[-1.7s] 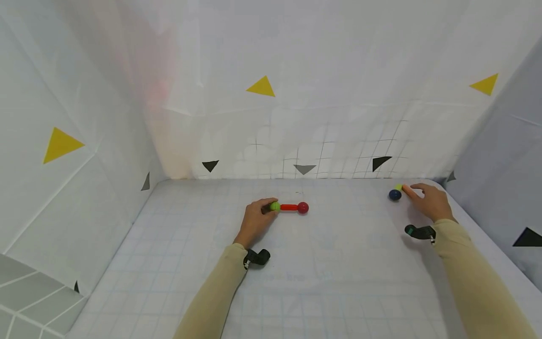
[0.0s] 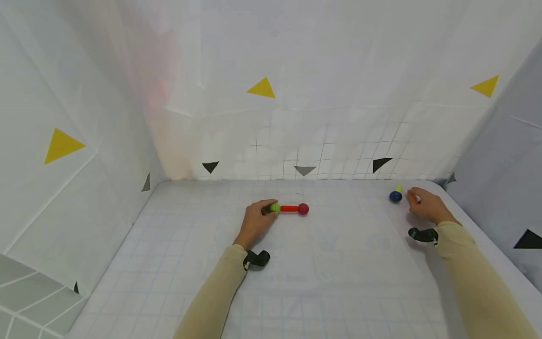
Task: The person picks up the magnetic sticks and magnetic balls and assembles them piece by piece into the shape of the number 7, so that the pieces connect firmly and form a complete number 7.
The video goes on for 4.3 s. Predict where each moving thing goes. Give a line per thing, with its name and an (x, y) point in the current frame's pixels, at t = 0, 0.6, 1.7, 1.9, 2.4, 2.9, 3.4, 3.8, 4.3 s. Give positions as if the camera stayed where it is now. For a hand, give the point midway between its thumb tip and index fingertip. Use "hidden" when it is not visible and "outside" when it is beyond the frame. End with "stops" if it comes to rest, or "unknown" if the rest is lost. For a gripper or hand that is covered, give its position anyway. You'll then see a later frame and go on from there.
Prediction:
peach magnetic stick: (412, 197) (411, 200) (412, 203) (413, 202) (411, 201) (407, 197) (399, 193) (395, 191) (391, 190)
right hand: (417, 199) (418, 204) (418, 205) (419, 204) (418, 202) (411, 198) (403, 194) (398, 191) (394, 191)

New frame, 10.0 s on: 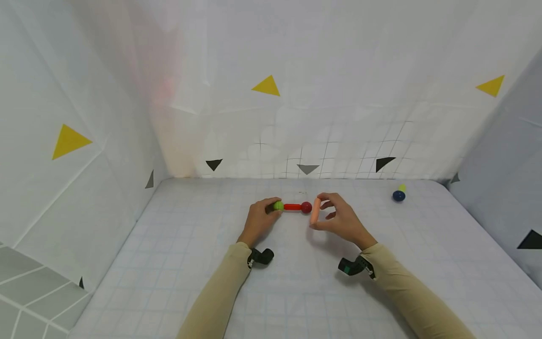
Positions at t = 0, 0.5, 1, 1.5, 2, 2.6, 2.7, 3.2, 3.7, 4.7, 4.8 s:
peach magnetic stick: (315, 211) (311, 217) (307, 222) (306, 223) (306, 224) (305, 224) (305, 223) (305, 220) (304, 223) stops
right hand: (319, 211) (314, 216) (310, 221) (309, 222) (309, 223) (308, 224) (308, 224) (311, 223) (308, 223) (305, 228) (305, 227)

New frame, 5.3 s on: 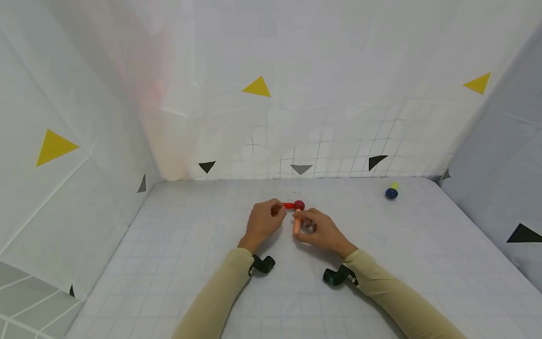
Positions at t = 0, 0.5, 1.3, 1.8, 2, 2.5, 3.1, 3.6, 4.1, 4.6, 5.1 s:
left hand: (289, 209) (304, 222) (304, 223) (304, 223) (304, 223) (303, 221) (298, 214) (299, 215) (300, 215) stops
right hand: (300, 226) (300, 225) (302, 223) (310, 217) (319, 212) (341, 206) (354, 205) (377, 199) (391, 193) (398, 191) (405, 191)

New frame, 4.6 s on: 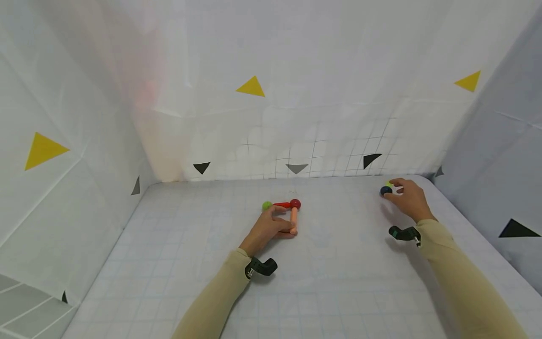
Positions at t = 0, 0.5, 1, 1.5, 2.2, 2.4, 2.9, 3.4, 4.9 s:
short yellow-green magnetic stick: (390, 185) (389, 185) (389, 189) (387, 191) (390, 194) (388, 194) (384, 194) (383, 194) (372, 188)
dark blue magnetic ball: (385, 191) (385, 191) (382, 192) (378, 194) (283, 191) stops
right hand: (393, 189) (400, 189) (393, 191) (389, 193) (391, 197) (392, 195) (389, 197) (388, 197) (377, 189)

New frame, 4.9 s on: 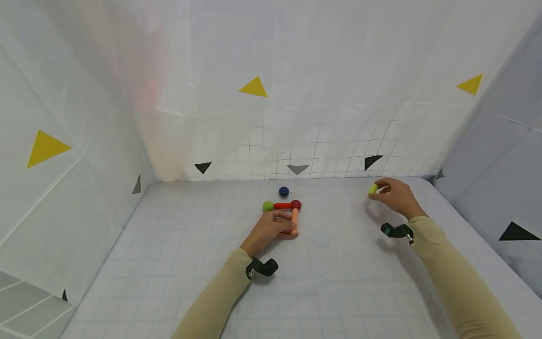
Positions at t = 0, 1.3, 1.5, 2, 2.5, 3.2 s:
short yellow-green magnetic stick: (373, 189) (357, 192) (355, 193) (347, 197) (336, 202) (324, 210)
right hand: (377, 191) (361, 192) (359, 194) (353, 198) (340, 203) (328, 212)

